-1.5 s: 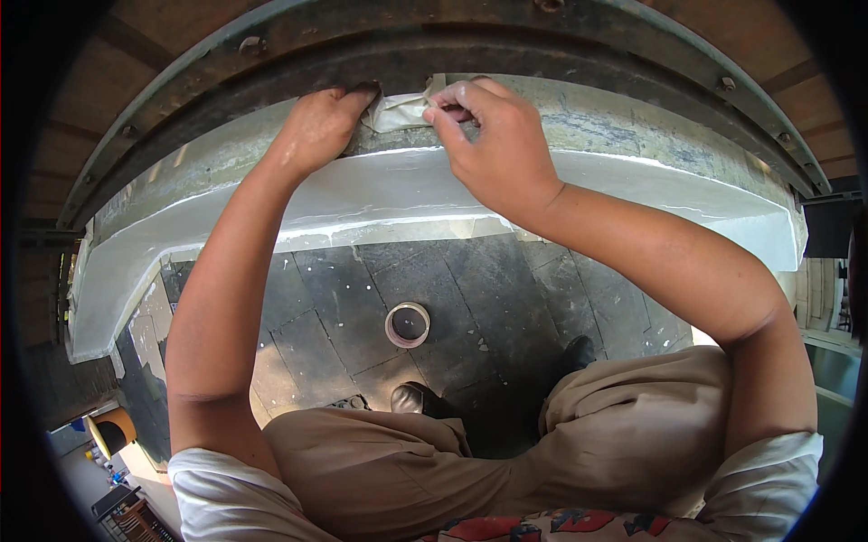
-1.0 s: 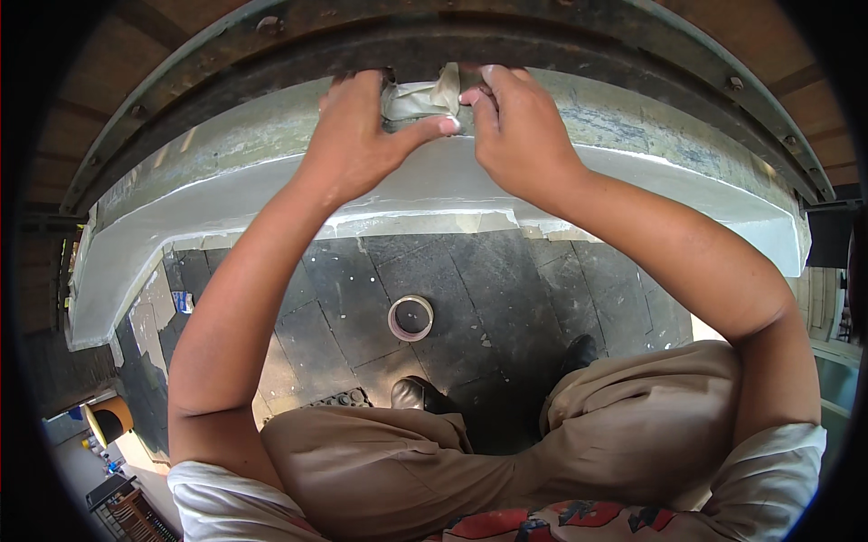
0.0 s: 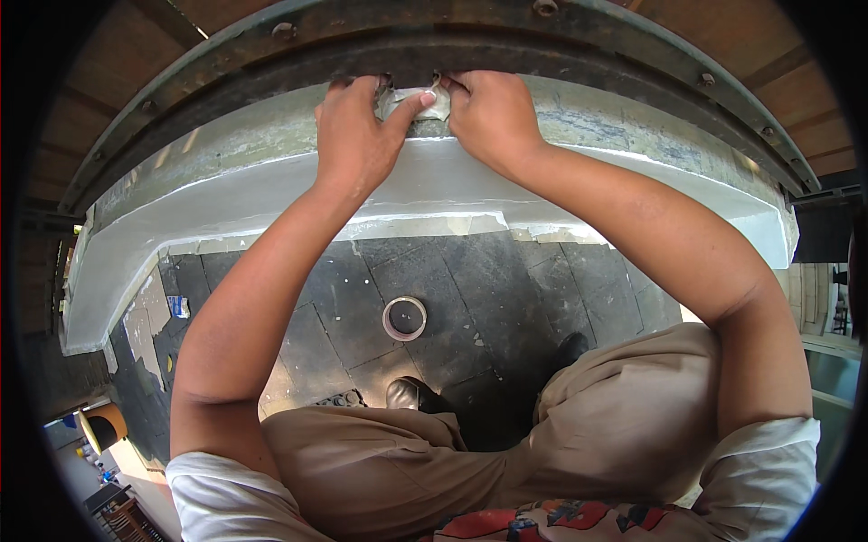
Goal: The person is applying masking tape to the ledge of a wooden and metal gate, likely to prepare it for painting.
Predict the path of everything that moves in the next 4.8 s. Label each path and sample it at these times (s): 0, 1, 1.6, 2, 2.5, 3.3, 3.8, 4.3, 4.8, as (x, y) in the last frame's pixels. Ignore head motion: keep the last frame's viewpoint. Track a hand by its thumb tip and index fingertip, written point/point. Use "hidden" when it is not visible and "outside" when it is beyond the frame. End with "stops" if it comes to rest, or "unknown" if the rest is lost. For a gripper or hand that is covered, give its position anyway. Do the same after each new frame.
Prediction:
roll of masking tape: (403, 318) (403, 318) (403, 318) (403, 318) (403, 318) (400, 320) (403, 286) (445, 150) (471, 201)
left hand: (429, 100)/(390, 89) (443, 101)/(379, 122) (434, 113)/(379, 111) (427, 109)/(386, 92) (420, 111)/(386, 80) (410, 340)/(402, 325) (399, 313)/(391, 298) (466, 274)/(446, 244) (470, 288)/(482, 264)
right hand: (455, 85)/(447, 84) (450, 96)/(439, 95) (486, 108)/(459, 91) (503, 117)/(452, 90) (514, 110)/(452, 91) (484, 180)/(445, 162) (473, 288)/(449, 241) (537, 214)/(511, 86) (570, 279)/(555, 110)

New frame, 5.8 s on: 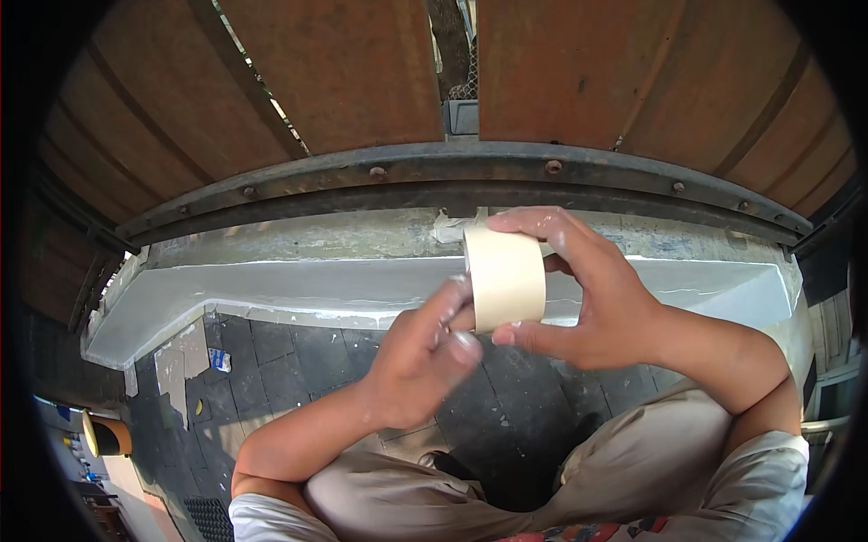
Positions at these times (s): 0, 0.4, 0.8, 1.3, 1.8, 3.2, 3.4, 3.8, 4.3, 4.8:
roll of masking tape: (503, 278) (481, 272) (469, 273) (466, 274) (473, 282) (444, 282) (454, 290) (461, 303) (485, 324) (456, 329)
left hand: (463, 306)/(492, 284) (488, 343)/(488, 325) (481, 342)/(488, 332) (480, 340)/(484, 330) (485, 351)/(492, 329) (470, 319)/(459, 294) (476, 325)/(462, 300) (478, 328)/(465, 303) (492, 335)/(464, 314) (483, 310)/(442, 315)
right hand: (507, 351)/(487, 244) (521, 314)/(503, 262) (533, 312)/(499, 283) (524, 306)/(502, 249) (519, 307)/(494, 282) (505, 295)/(487, 261) (507, 289)/(489, 271) (506, 291)/(486, 276) (545, 263)/(533, 261) (567, 258)/(566, 255)

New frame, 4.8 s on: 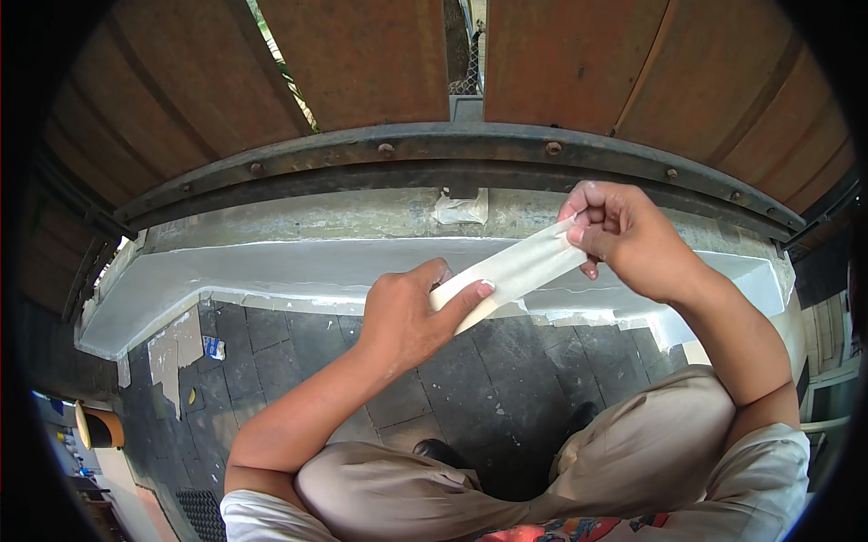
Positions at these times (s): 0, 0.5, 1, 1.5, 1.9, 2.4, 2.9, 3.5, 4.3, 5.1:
roll of masking tape: (458, 304) (465, 310) (452, 301) (421, 302) (455, 403) (436, 420) stops
torn strip of masking tape: (522, 266) (534, 280) (528, 273) (572, 214) (514, 271) (494, 290) (404, 237) (416, 212) (426, 203) (432, 200)
left hand: (484, 289)/(441, 295) (490, 293)/(473, 285) (464, 263)/(452, 293) (424, 273)/(423, 302) (465, 410)/(453, 401) (454, 318)/(459, 299) (393, 255)/(386, 244) (407, 202)/(401, 203) (425, 214)/(409, 206) (419, 221)/(402, 205)
right hand: (567, 237)/(566, 234) (544, 283)/(555, 255) (544, 260)/(571, 264) (608, 192)/(633, 209) (550, 258)/(552, 269) (498, 271)/(499, 277) (532, 231)/(536, 220) (501, 178)/(506, 152) unknown

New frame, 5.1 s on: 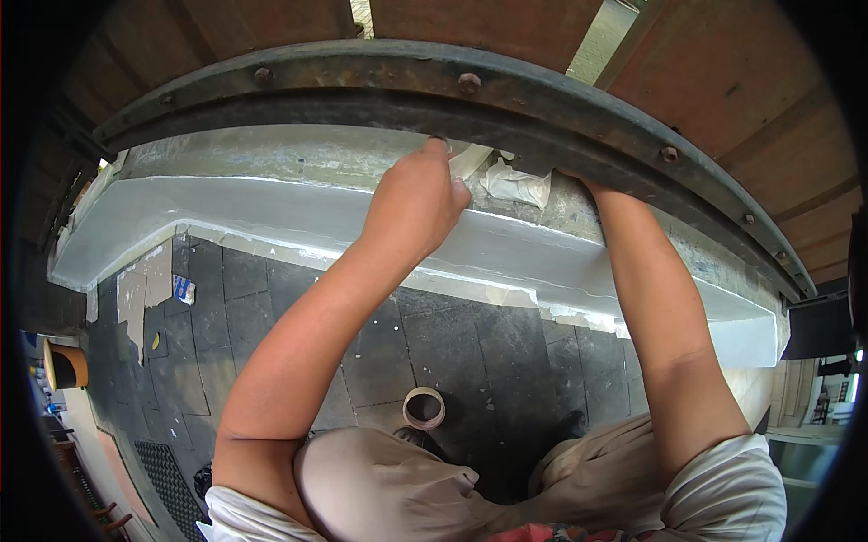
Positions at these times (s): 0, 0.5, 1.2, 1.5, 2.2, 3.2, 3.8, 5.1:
torn strip of masking tape: (469, 161) (482, 168) (473, 163) (496, 173) (504, 187) (507, 182) (512, 186) (515, 182)
left hand: (457, 184)/(438, 160) (486, 193)/(466, 167) (464, 181)/(454, 164) (486, 200)/(485, 182) (496, 195)/(495, 173) (512, 200)/(499, 161) (508, 163)/(503, 165) (513, 174)/(506, 172)
right hand: (547, 138)/(554, 116) (559, 136)/(567, 115) (548, 138)/(555, 116) (546, 143)/(553, 120) (546, 159)/(548, 141) (508, 220)/(530, 167) (521, 188)/(535, 162) (527, 181)/(550, 185)

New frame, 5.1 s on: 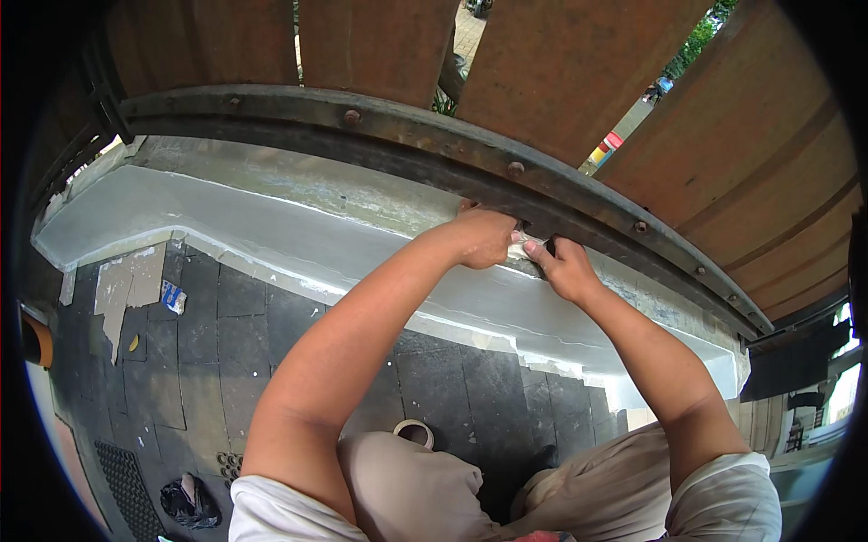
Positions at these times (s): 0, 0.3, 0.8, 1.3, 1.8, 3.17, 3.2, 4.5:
blue and white plastic wrapper: (172, 295) (172, 295) (172, 295) (172, 295) (172, 295) (493, 233) (493, 234) (495, 244)
left hand: (514, 236)/(505, 234) (516, 246)/(494, 236) (531, 255)/(511, 239) (257, 306)/(252, 297) (184, 313)/(177, 334) (468, 232)/(444, 215) (468, 232)/(442, 217) (462, 232)/(442, 227)
right hand: (525, 243)/(539, 248) (522, 249)/(536, 236) (518, 253)/(535, 238) (518, 246)/(549, 268) (546, 246)/(560, 229) (507, 269)/(523, 234) (508, 278)/(526, 230) unknown

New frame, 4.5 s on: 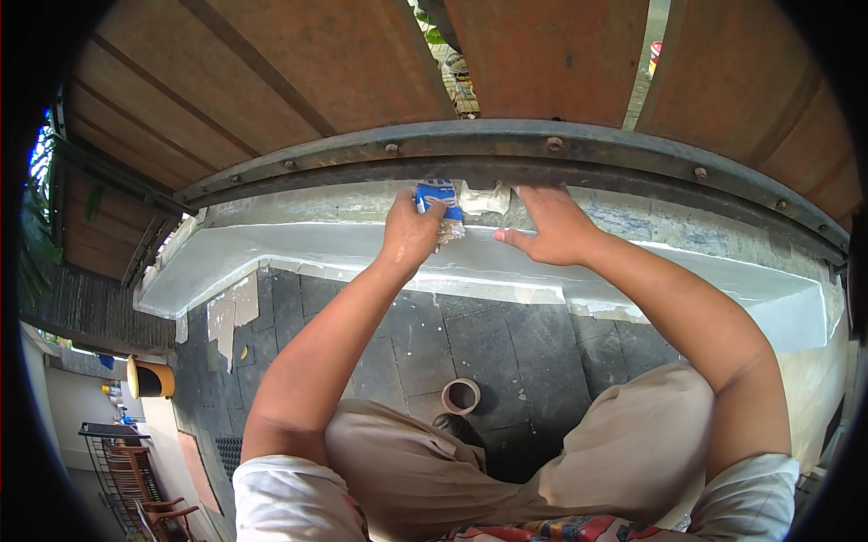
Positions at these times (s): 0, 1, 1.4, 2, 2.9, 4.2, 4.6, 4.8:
blue and white plastic wrapper: (439, 209) (441, 221) (444, 217) (459, 210) (460, 213) (489, 236) stops
left hand: (441, 201)/(430, 201) (444, 211)/(444, 218) (450, 200)/(443, 208) (462, 182)/(448, 198) (464, 194)/(449, 198) (451, 230)/(457, 219) (450, 225)/(456, 213) (446, 228)/(455, 211)

